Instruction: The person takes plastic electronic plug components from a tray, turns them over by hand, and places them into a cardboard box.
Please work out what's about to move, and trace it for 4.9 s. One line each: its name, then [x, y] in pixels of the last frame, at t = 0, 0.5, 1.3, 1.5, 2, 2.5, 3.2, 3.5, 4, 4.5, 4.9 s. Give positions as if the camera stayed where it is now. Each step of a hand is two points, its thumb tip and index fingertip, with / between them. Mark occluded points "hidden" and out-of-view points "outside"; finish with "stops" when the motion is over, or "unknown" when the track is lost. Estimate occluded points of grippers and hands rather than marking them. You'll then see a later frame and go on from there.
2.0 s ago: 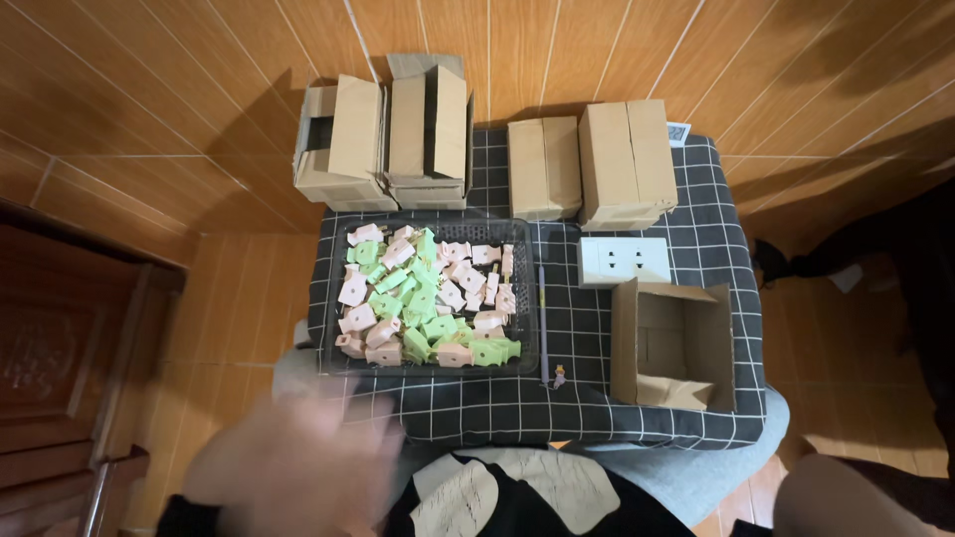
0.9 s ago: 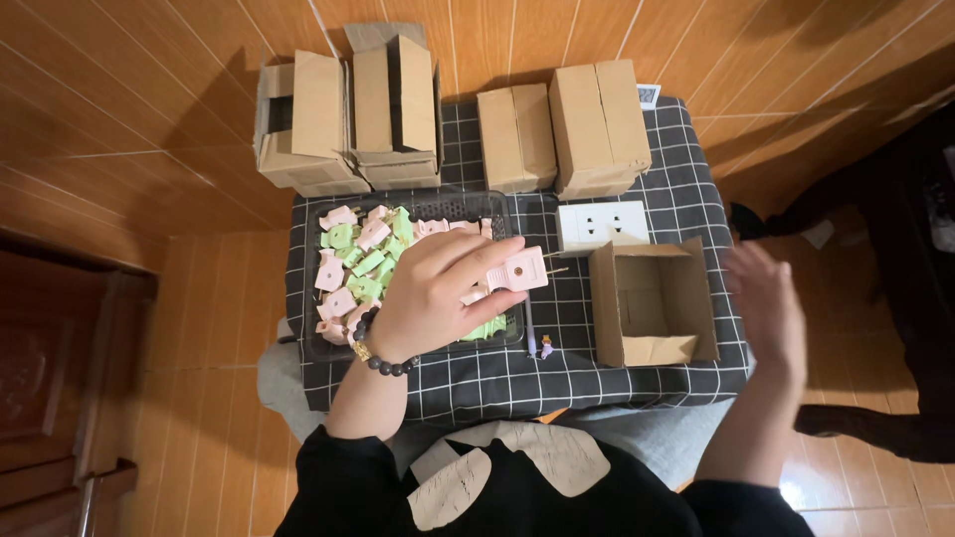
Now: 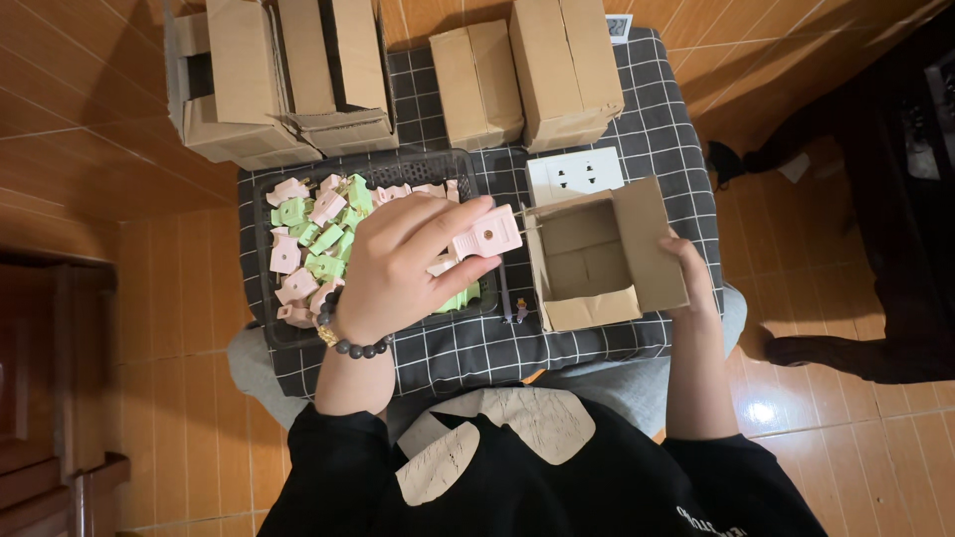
small open cardboard box: [600, 260] [577, 269] [567, 282] stops
pink plastic plug: [488, 234] [489, 239] [538, 252] [546, 247] [549, 224] [558, 237] [557, 233] [568, 252] [547, 234] [558, 247] [560, 244]
left hand: [491, 255]/[492, 208] [490, 254]/[489, 209] [537, 270]/[528, 223] [544, 266]/[536, 214] [539, 237]/[537, 189] [550, 255]/[549, 200] [553, 258]/[545, 199] [566, 265]/[559, 228] [543, 245]/[547, 208] [554, 260]/[551, 203] [551, 270]/[528, 204]
right hand: [648, 243]/[638, 225] [612, 250]/[614, 249] [560, 282]/[574, 217] [565, 265]/[571, 221] [560, 245]/[571, 212] [554, 257]/[564, 214] [574, 260]/[581, 205] [557, 255]/[553, 209] [561, 244]/[568, 210] [570, 275]/[577, 224] [580, 269]/[587, 218]

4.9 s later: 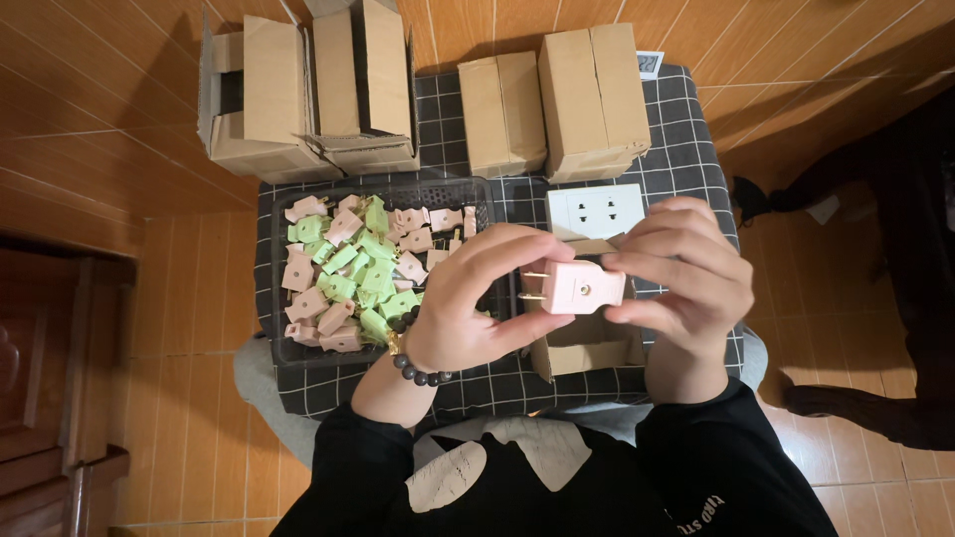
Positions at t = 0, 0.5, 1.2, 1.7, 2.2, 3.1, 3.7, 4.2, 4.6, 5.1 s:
pink plastic plug: [582, 288] [589, 279] [581, 291] [567, 276] [562, 289] [564, 287] [559, 283] [564, 294] stops
left hand: [570, 314]/[551, 247] [571, 308]/[555, 264] [583, 316]/[581, 265] [571, 286]/[579, 248] [580, 327]/[554, 264] [575, 313]/[573, 251] [577, 305]/[568, 258] [577, 331]/[565, 260] [578, 320]/[567, 246] [568, 313]/[572, 273]
right hand: [601, 315]/[611, 261] [595, 283]/[601, 246] [584, 279]/[581, 245] [580, 298]/[590, 250] [588, 323]/[583, 266] [570, 303]/[587, 254] [570, 292]/[579, 249] [576, 327]/[584, 277] [580, 325]/[590, 277] [572, 297]/[580, 265]

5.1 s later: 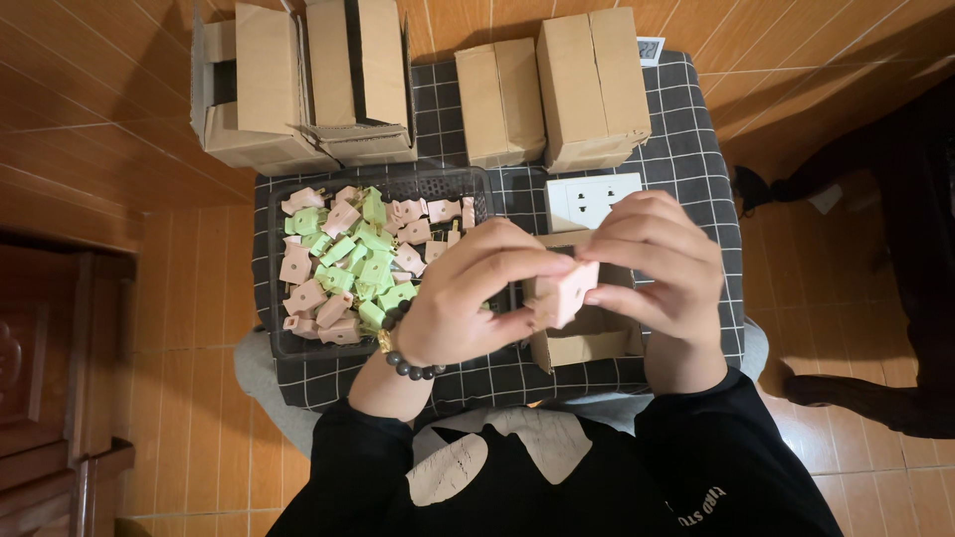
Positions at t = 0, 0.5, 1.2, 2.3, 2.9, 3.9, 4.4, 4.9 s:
pink plastic plug: [566, 289] [566, 281] [569, 279] [565, 283] [564, 278] [569, 266] [575, 268] [581, 292]
left hand: [567, 306]/[570, 265] [572, 305]/[577, 247] [569, 307]/[562, 245] [570, 300]/[568, 259] [566, 291]/[562, 247] [554, 294]/[572, 285] [556, 284]/[557, 233] [579, 296]/[584, 264]
right hand: [570, 290]/[579, 257] [566, 287]/[575, 249] [575, 316]/[589, 252] [564, 286]/[581, 241] [581, 295]/[593, 248] [584, 287]/[593, 261] [582, 264]/[592, 229] [561, 274]/[565, 237]

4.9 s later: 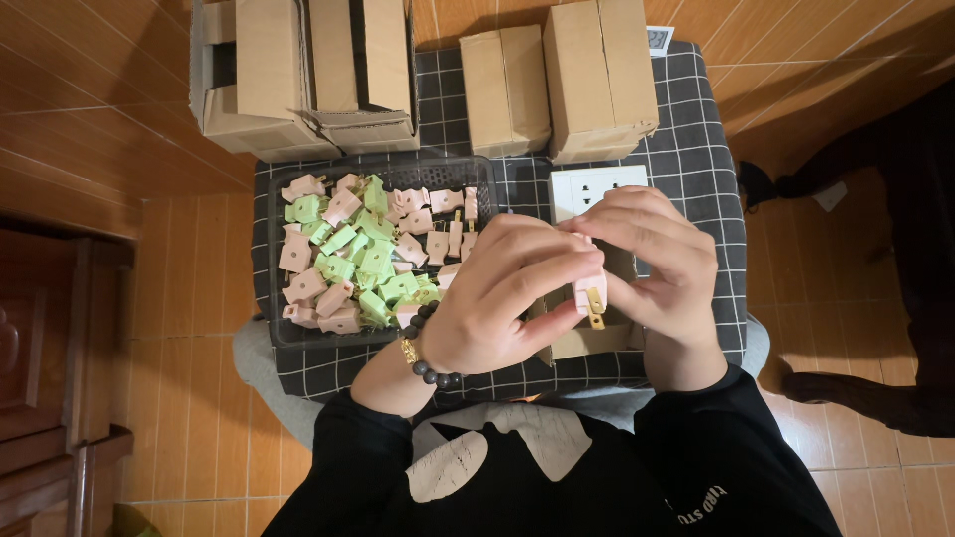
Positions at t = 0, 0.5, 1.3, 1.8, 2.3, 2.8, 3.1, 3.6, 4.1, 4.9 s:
pink plastic plug: [589, 285] [598, 272] [580, 264] [586, 277] [586, 277] [559, 272] [566, 268] [555, 181] hidden hidden
left hand: [587, 290]/[594, 256] [566, 291]/[570, 238] [556, 281]/[548, 261] [558, 269]/[581, 260] [568, 294]/[580, 262] [569, 284]/[568, 243] [567, 286]/[573, 229] [560, 204]/[550, 187] [594, 182]/[590, 190] [563, 181]/[570, 182]
right hand: [568, 267]/[573, 229] [599, 293]/[625, 255] [597, 289]/[611, 296] [593, 284]/[608, 268] [582, 266]/[587, 238] [571, 288]/[589, 230] [586, 285]/[596, 239] [622, 161]/[628, 151] [625, 156]/[616, 153] [629, 165]/[617, 159]

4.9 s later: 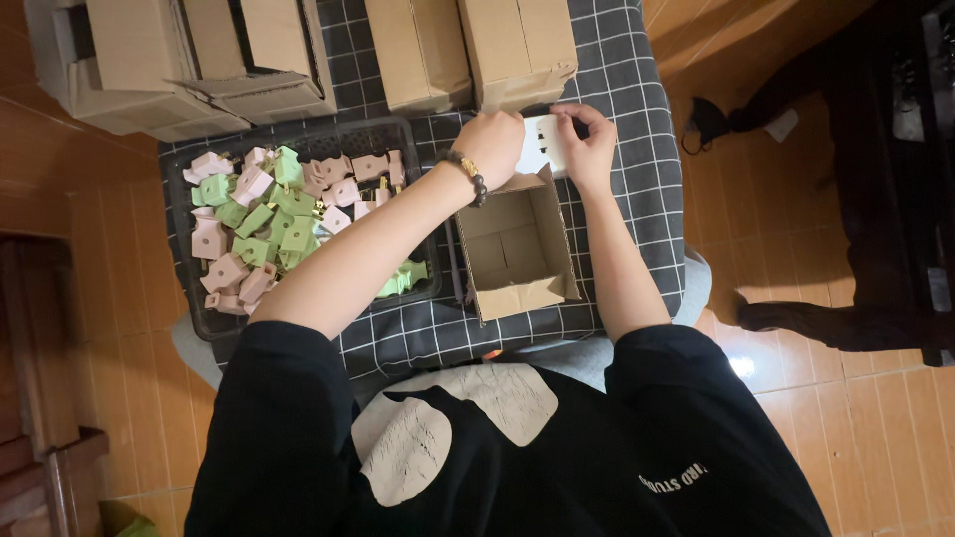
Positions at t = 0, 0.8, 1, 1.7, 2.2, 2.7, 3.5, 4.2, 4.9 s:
pink plastic plug: hidden hidden hidden [568, 122] [524, 232] [466, 225] [479, 162] [525, 198] [522, 200]
left hand: [498, 142]/[506, 142] [540, 132]/[559, 92] [561, 117]/[558, 125] [557, 132]/[551, 113] [522, 247]/[536, 212] [467, 243]/[478, 221] [475, 161]/[483, 134] [515, 203]/[513, 196] [497, 211]/[497, 208]
right hand: [561, 120]/[549, 115] [559, 123]/[551, 126] [561, 118]/[558, 128] [557, 120]/[550, 114] [583, 170]/[580, 165] [533, 271]/[546, 208] [538, 335]/[514, 227] [539, 342]/[524, 246] [540, 345]/[523, 251]

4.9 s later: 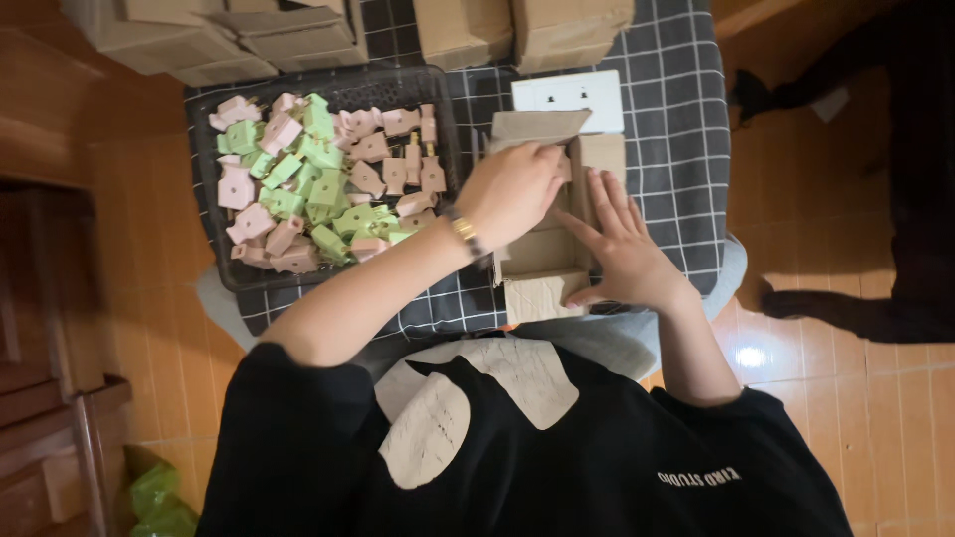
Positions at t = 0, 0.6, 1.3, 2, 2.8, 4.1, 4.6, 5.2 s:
small open cardboard box: [549, 224] [557, 212] [519, 232] stops
pink plastic plug: hidden hidden [458, 179] [526, 168] [522, 158] [496, 156] [491, 151] [502, 176]
left hand: [533, 176]/[532, 173] [424, 179]/[412, 156] [429, 185]/[440, 150] [498, 174]/[504, 121] [490, 171]/[484, 119] [508, 196]/[477, 104] [505, 170]/[482, 108] [513, 199]/[490, 132]
right hand: [567, 319]/[555, 221] [610, 231]/[611, 187] [573, 197]/[609, 97] [544, 197]/[555, 141] [531, 192]/[548, 124] [511, 183]/[520, 121] [497, 186]/[515, 138] [489, 169]/[486, 113]

